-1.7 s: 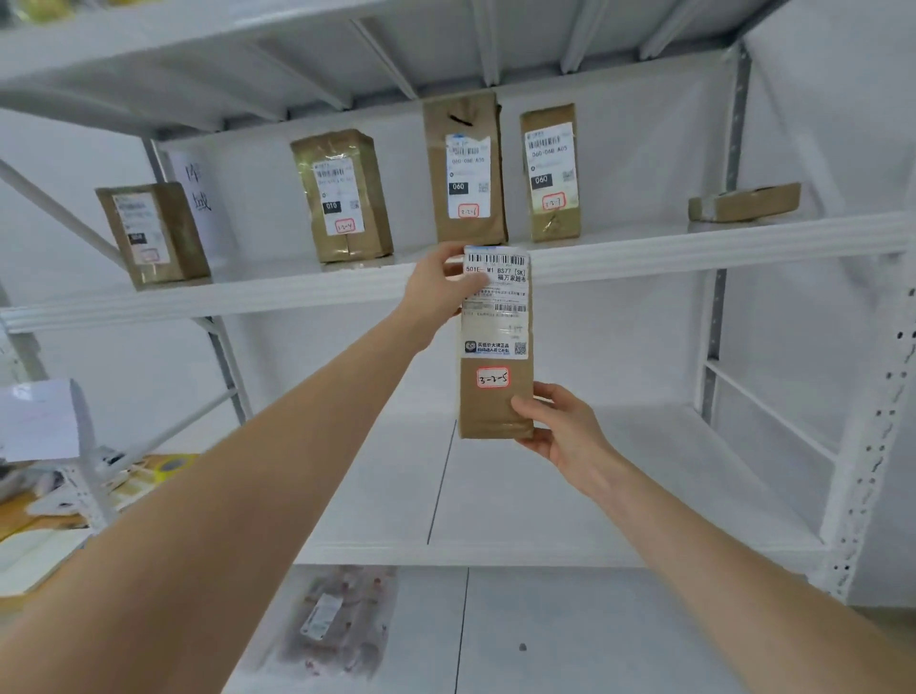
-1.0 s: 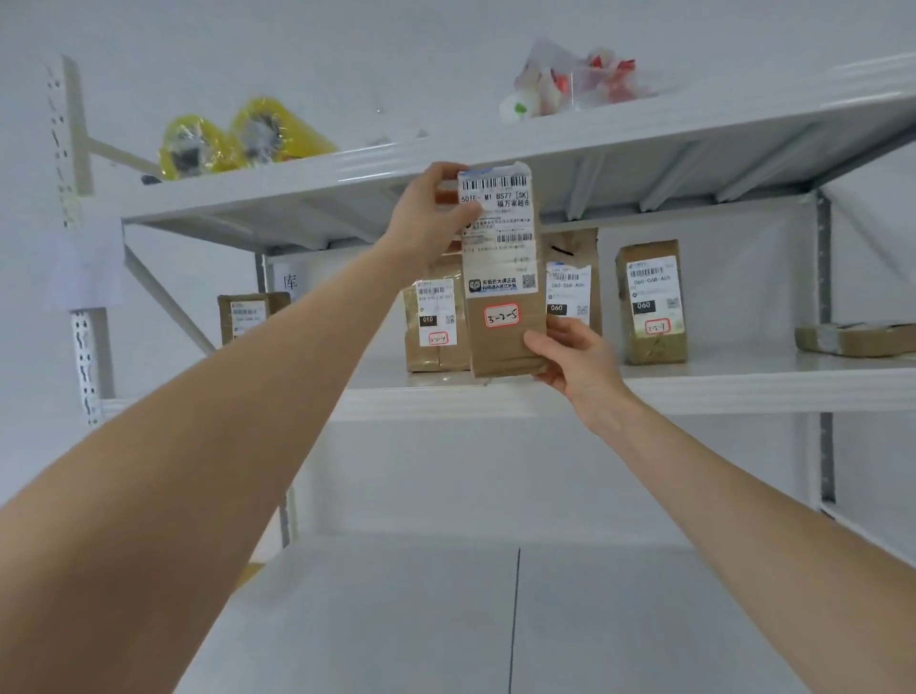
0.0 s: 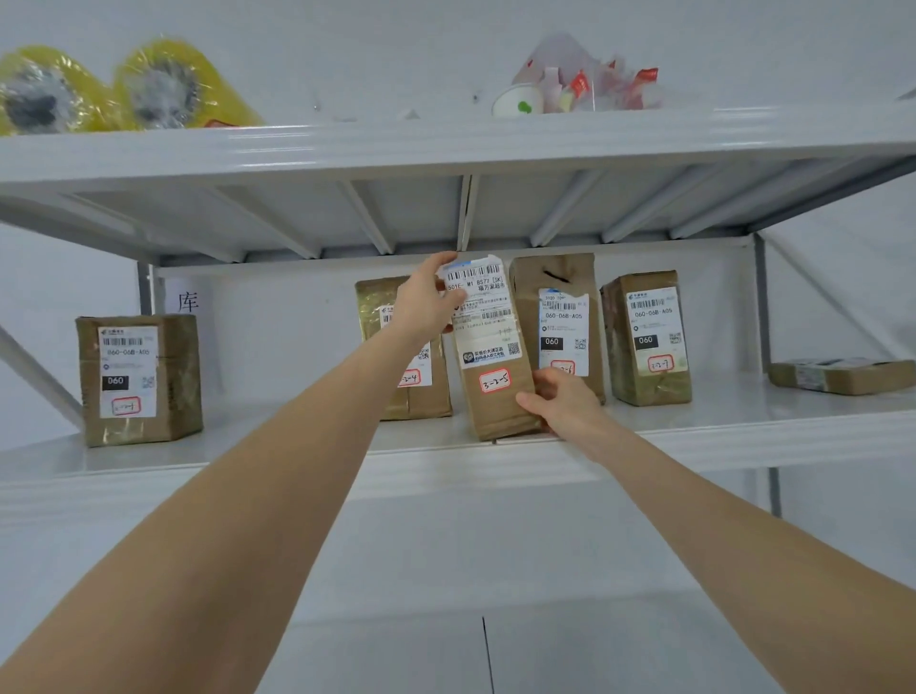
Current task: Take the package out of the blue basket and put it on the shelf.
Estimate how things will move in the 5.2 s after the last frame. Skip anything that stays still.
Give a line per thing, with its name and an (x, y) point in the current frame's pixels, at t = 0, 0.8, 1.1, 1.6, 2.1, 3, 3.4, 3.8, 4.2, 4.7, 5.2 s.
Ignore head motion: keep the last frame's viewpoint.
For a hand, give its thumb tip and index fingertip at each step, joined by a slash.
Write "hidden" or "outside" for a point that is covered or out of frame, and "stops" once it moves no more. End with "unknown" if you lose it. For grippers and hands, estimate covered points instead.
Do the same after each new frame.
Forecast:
tall narrow cardboard package: (490, 348) (487, 349) (487, 349) (486, 349) (486, 347) (486, 347) (485, 347) (481, 346) (473, 356) stops
left hand: (461, 291)/(454, 255) (472, 303)/(466, 274) (469, 302)/(464, 278) (466, 304)/(459, 280) (464, 305)/(460, 281) (464, 304)/(467, 275) (466, 305)/(467, 269) (455, 311)/(457, 277) (451, 365)/(453, 330) (501, 471)/(512, 441) outside
right hand: (517, 395)/(518, 379) (511, 396)/(513, 400) (510, 396)/(516, 402) (514, 397)/(517, 399) (517, 396)/(515, 399) (522, 396)/(518, 402) (518, 403)/(518, 404) (522, 392)/(522, 383) (530, 411)/(527, 395) (573, 505)/(578, 479) outside

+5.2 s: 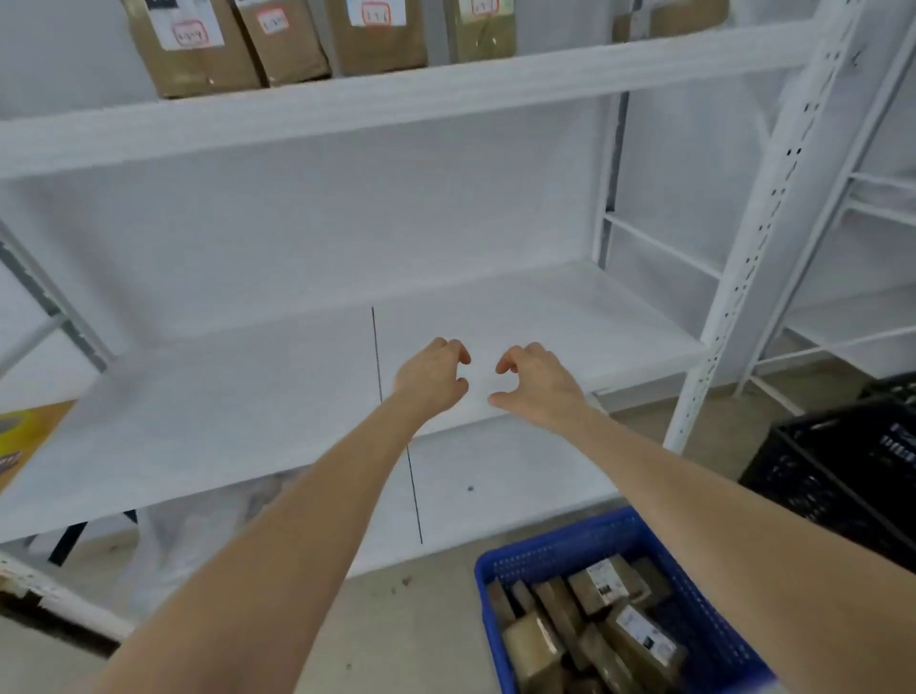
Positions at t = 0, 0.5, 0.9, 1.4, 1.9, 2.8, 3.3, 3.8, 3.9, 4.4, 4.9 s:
flat brown cardboard package with 010 label: (644, 643) (644, 643) (644, 643) (650, 641) (642, 635) (605, 440) (585, 355) (539, 309) (538, 300) (599, 161) outside
left hand: (461, 376)/(463, 356) (614, 514)/(605, 496) (634, 551)/(624, 547) (648, 631)/(639, 632) (648, 629)/(630, 638) (620, 437)/(594, 444) (607, 356)/(587, 354) (539, 318)/(527, 304) (533, 308)/(523, 295) (601, 163)/(571, 155) outside
right hand: (492, 396)/(498, 368) (653, 506)/(652, 481) (666, 543)/(665, 519) (674, 636)/(681, 620) (658, 624)/(658, 624) (656, 445)/(633, 439) (640, 363)/(614, 350) (582, 330)/(572, 308) (580, 322)/(571, 304) (641, 195)/(638, 184) (756, 17)/(755, 7)

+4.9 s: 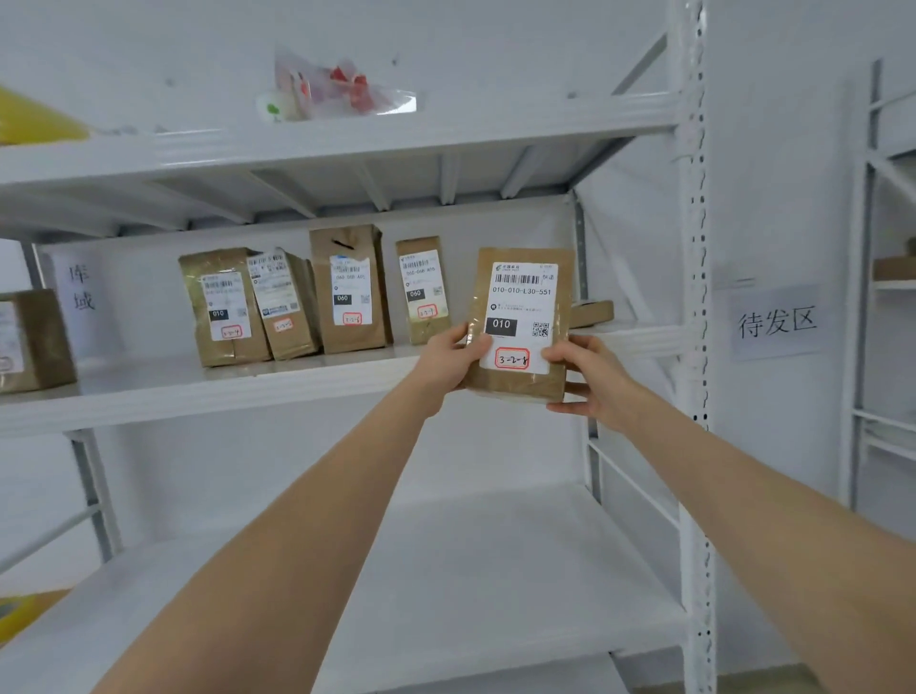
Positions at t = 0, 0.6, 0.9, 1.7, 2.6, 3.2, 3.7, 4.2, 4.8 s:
flat brown cardboard package with 010 label: (520, 323) (538, 259) (527, 262) (488, 290) stops
left hand: (490, 338)/(494, 329) (499, 282)/(494, 261) (504, 268)/(484, 242) (467, 279)/(461, 235) (471, 276)/(477, 239) stops
right hand: (540, 355)/(554, 342) (552, 297)/(559, 267) (537, 297)/(539, 271) (517, 306)/(519, 281) (514, 314)/(501, 290) (509, 313)/(494, 290) (509, 311)/(495, 293) stops

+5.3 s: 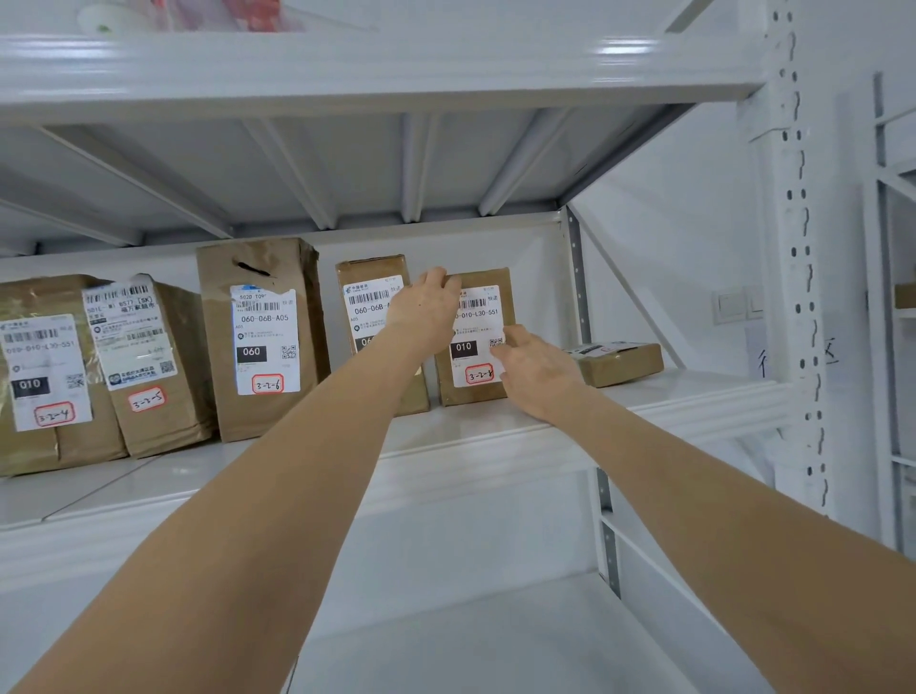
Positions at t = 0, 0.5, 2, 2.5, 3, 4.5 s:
left hand: (444, 320)/(454, 272) (466, 381)/(465, 350) outside outside outside outside
right hand: (509, 369)/(495, 344) (524, 408)/(497, 372) outside outside outside outside

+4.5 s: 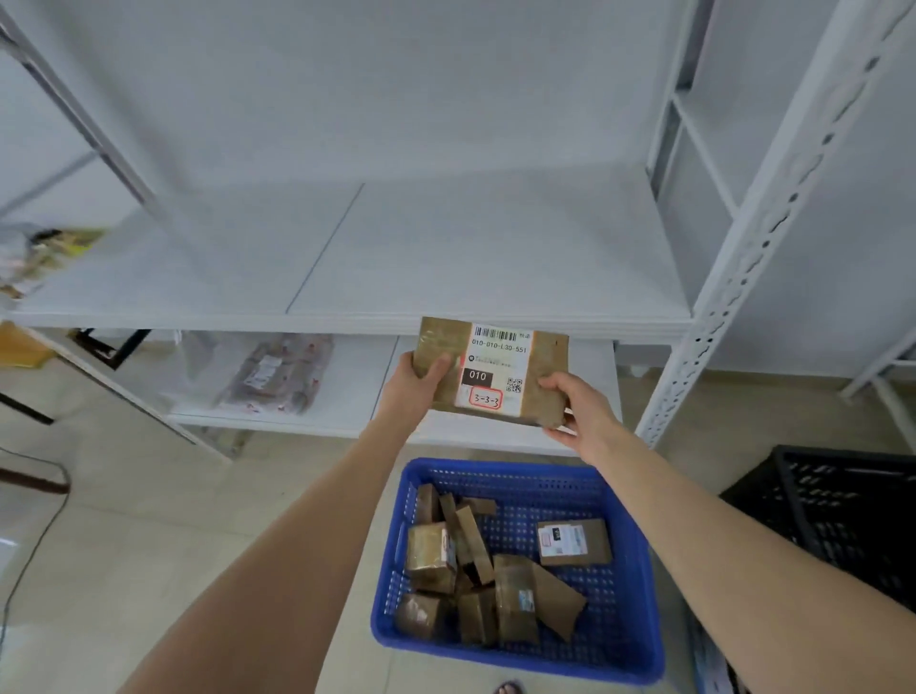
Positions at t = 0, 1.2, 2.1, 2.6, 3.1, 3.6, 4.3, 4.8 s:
wide taped cardboard box with 010 label: (491, 371) (282, 215) (96, 214) (101, 225) (124, 248) (179, 258) (199, 264) (196, 267)
left hand: (447, 351)/(429, 358) (169, 176)/(179, 201) outside/(14, 218) (16, 213)/(37, 232) (69, 223)/(81, 238) (121, 226)/(139, 239) (144, 251)/(155, 240) (148, 260)/(154, 236)
right hand: (538, 384)/(545, 377) (290, 177)/(357, 216) (99, 192)/(154, 203) (99, 201)/(149, 210) (122, 234)/(157, 239) (184, 255)/(211, 248) (205, 267)/(235, 248) (213, 270)/(222, 245)

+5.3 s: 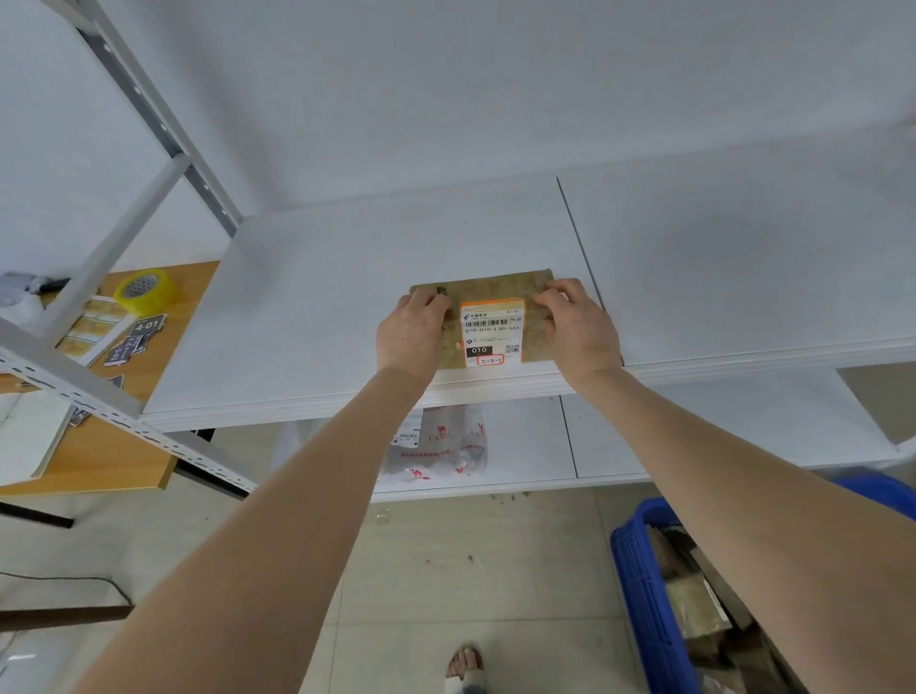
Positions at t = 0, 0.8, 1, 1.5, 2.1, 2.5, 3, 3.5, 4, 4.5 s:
wide taped cardboard box with 010 label: (484, 322) (486, 309) (485, 305) (484, 291) (484, 275) (482, 274) (481, 273) (469, 267) stops
left hand: (426, 320)/(441, 300) (424, 304)/(439, 291) (422, 300)/(438, 287) (424, 281)/(439, 270) (424, 264)/(439, 253) (430, 262)/(439, 251) (429, 274)/(438, 243) (471, 280)/(478, 253) (680, 383)/(688, 355) outside
right hand: (556, 317)/(540, 297) (548, 312)/(551, 308) (546, 307)/(549, 304) (541, 292)/(545, 288) (539, 271)/(543, 268) (539, 270)/(541, 267) (537, 285)/(539, 272) (551, 309)/(566, 273) (744, 416)/(754, 384) outside

